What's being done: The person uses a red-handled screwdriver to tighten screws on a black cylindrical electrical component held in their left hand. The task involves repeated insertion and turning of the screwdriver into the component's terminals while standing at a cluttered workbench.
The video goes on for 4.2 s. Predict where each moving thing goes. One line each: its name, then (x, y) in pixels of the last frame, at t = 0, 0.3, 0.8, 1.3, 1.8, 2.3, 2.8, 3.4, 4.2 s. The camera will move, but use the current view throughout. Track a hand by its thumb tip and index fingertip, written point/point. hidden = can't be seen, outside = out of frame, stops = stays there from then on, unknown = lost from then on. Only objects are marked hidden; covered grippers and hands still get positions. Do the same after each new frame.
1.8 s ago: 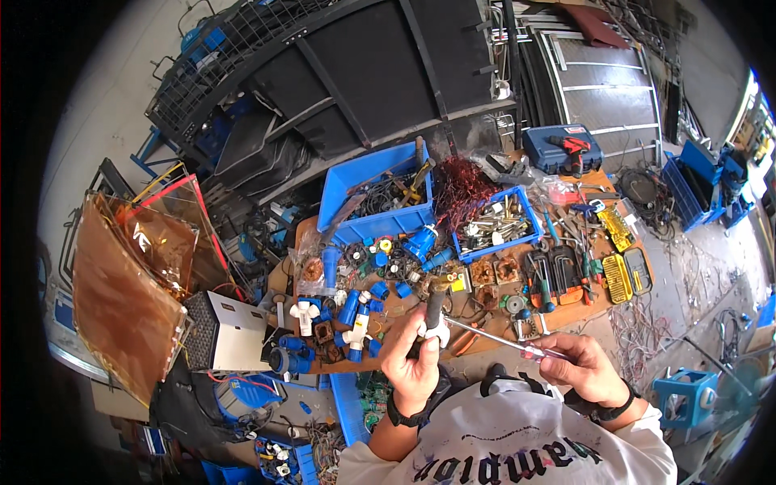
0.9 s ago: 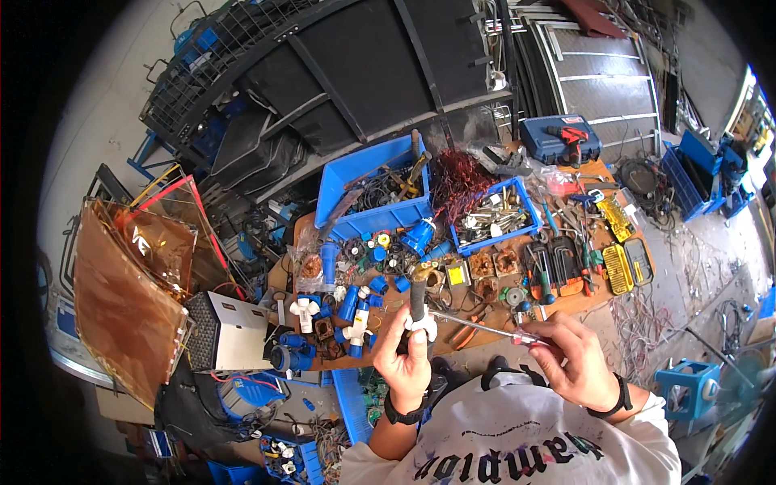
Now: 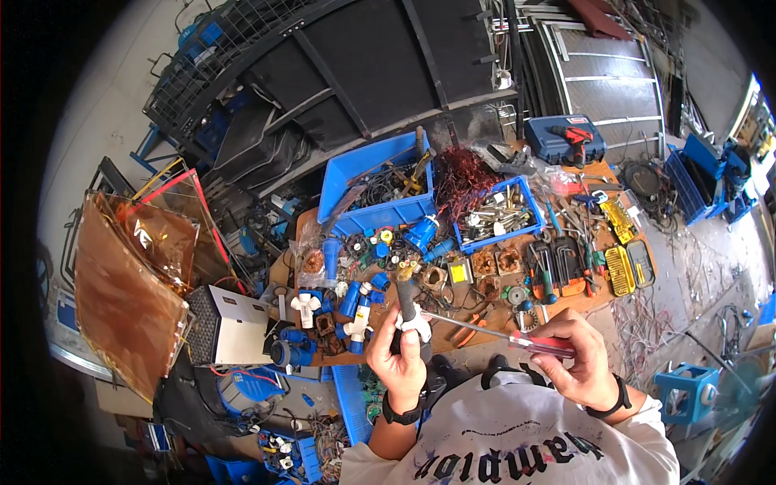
black cylindrical plug with cable stub and white clamp: (412, 325) (410, 323) (414, 322) (407, 322) (369, 340) (319, 338) (303, 340) stops
red-handled screwdriver: (512, 338) (510, 337) (515, 335) (505, 334) (455, 346) (384, 352) (342, 362) (349, 359) (343, 362)
left hand: (409, 331)/(395, 300) (407, 330)/(395, 299) (412, 328)/(398, 298) (404, 328)/(392, 302) (367, 345)/(356, 321) (315, 341)/(312, 320) (299, 342)/(300, 321) (293, 337)/(297, 313) (293, 341)/(290, 315)
right hand: (533, 358)/(542, 337) (526, 363)/(539, 331) (537, 357)/(552, 332) (530, 356)/(541, 334) (494, 356)/(491, 339) (414, 364)/(422, 343) (355, 389)/(369, 376) (366, 381)/(378, 365) (354, 389)/(368, 372)

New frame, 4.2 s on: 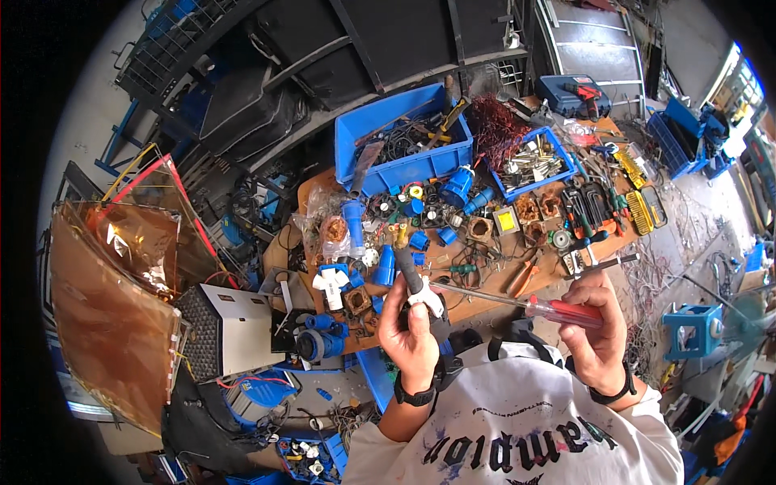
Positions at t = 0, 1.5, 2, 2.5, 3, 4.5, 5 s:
black cylindrical plug with cable stub and white clamp: (423, 298) (412, 308) (411, 306) (411, 303) (411, 303) (412, 311) (418, 316)
red-handled screwdriver: (527, 306) (515, 309) (514, 309) (512, 310) (509, 318) (512, 324) (514, 329)
left hand: (420, 307)/(398, 273) (404, 320)/(388, 284) unknown
right hand: (560, 330)/(570, 303) (546, 326)/(556, 301) (540, 323)/(550, 299) (543, 326)/(543, 306) (535, 334)/(537, 314) (534, 340)/(536, 318) (530, 348)/(528, 326)

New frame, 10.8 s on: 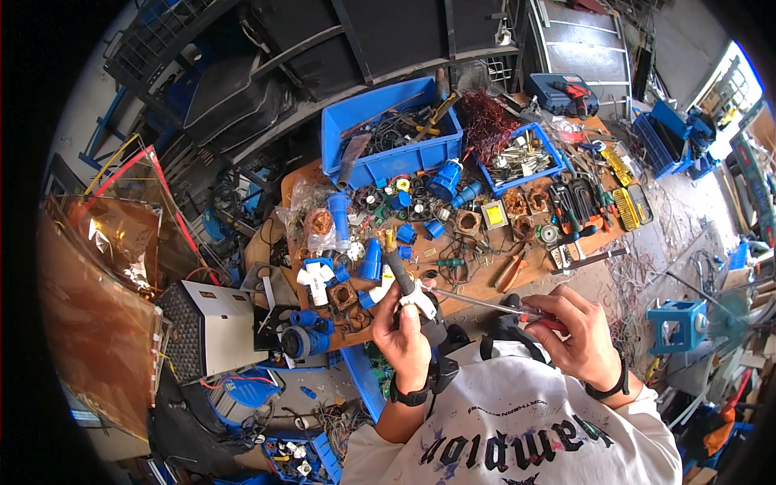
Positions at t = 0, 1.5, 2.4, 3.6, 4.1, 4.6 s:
black cylindrical plug with cable stub and white clamp: (416, 301) (454, 307) (378, 347) (439, 261) (417, 245) (472, 251)
red-handled screwdriver: (520, 313) (498, 281) (474, 269) (459, 220) (515, 219) (514, 214)
left hand: (407, 309)/(401, 276) (450, 311)/(441, 279) (364, 340)/(375, 334) (430, 248)/(440, 242) (407, 240)/(419, 226) (488, 272)/(468, 226)
right hand: (529, 331)/(531, 304) (484, 304)/(483, 298) (470, 278)/(478, 281) (439, 253)/(451, 245) (497, 243)/(500, 244) (484, 253)/(494, 239)

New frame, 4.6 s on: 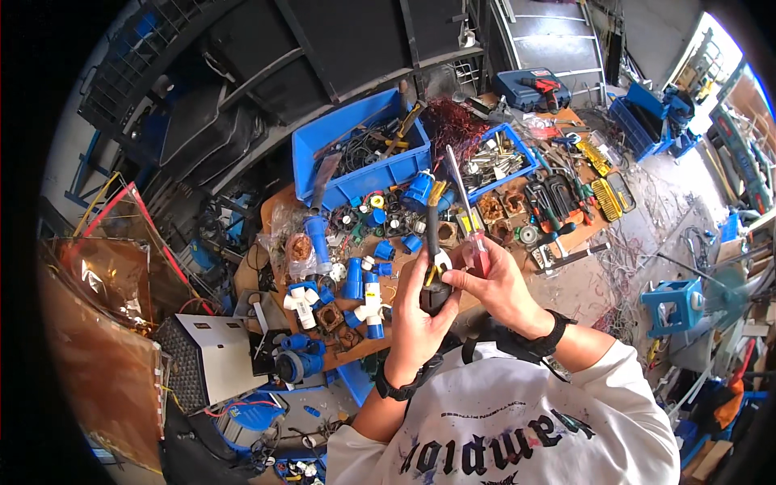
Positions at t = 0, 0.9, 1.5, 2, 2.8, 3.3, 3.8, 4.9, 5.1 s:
black cylindrical plug with cable stub and white clamp: (435, 274) (428, 298) (417, 311) (425, 327) (406, 333) (431, 337) (430, 335) (427, 355) (425, 369)
red-handled screwdriver: (474, 233) (522, 250) (515, 260) (524, 251) (534, 275) (527, 252) (531, 251) (546, 268) (551, 280)
left hand: (455, 292)/(429, 249) (449, 301)/(411, 262) (457, 325)/(413, 267) (408, 319)/(429, 275) (440, 348)/(404, 295) (459, 344)/(415, 290) (453, 336)/(423, 306) (436, 340)/(410, 323) (441, 348)/(409, 343)
right hand: (445, 276)/(456, 260) (467, 299)/(495, 284) (464, 314)/(498, 302) (476, 305)/(499, 290) (481, 336)/(518, 321) (478, 315)/(514, 291) (470, 303)/(502, 283) (488, 337)/(490, 297) (493, 359)/(489, 332)

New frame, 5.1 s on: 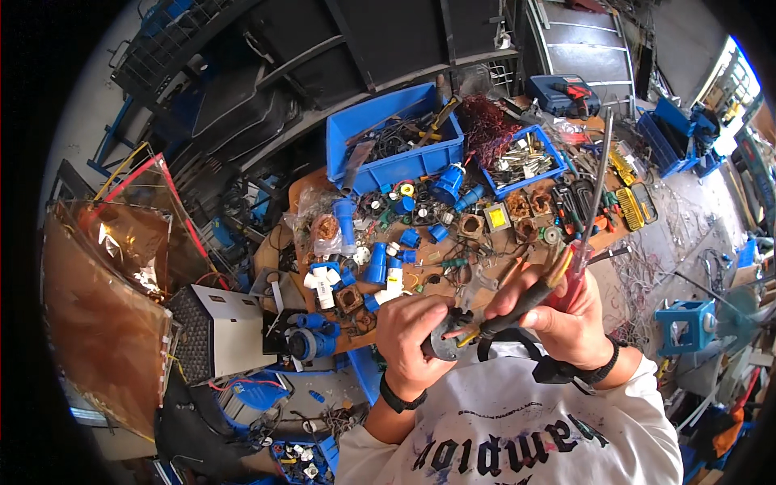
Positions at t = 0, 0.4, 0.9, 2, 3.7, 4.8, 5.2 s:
black cylindrical plug with cable stub and white clamp: (453, 333) (454, 337) (456, 331) (468, 304) (448, 256) (548, 258) (564, 240)
red-handled screwdriver: (582, 245) (570, 241) (571, 238) (568, 207) (584, 246) (621, 269) (622, 260)
left hand: (467, 320)/(440, 306) (473, 328)/(437, 312) (465, 316)/(441, 302) (492, 322)/(459, 275) (418, 250)/(454, 226) (529, 248)/(525, 222) (551, 233)/(535, 205)
right hand: (525, 320)/(521, 295) (524, 311)/(516, 275) (522, 306)/(521, 272) (529, 243)/(530, 240) (592, 274)/(598, 244) (641, 282)/(630, 259) (643, 273)/(630, 254)

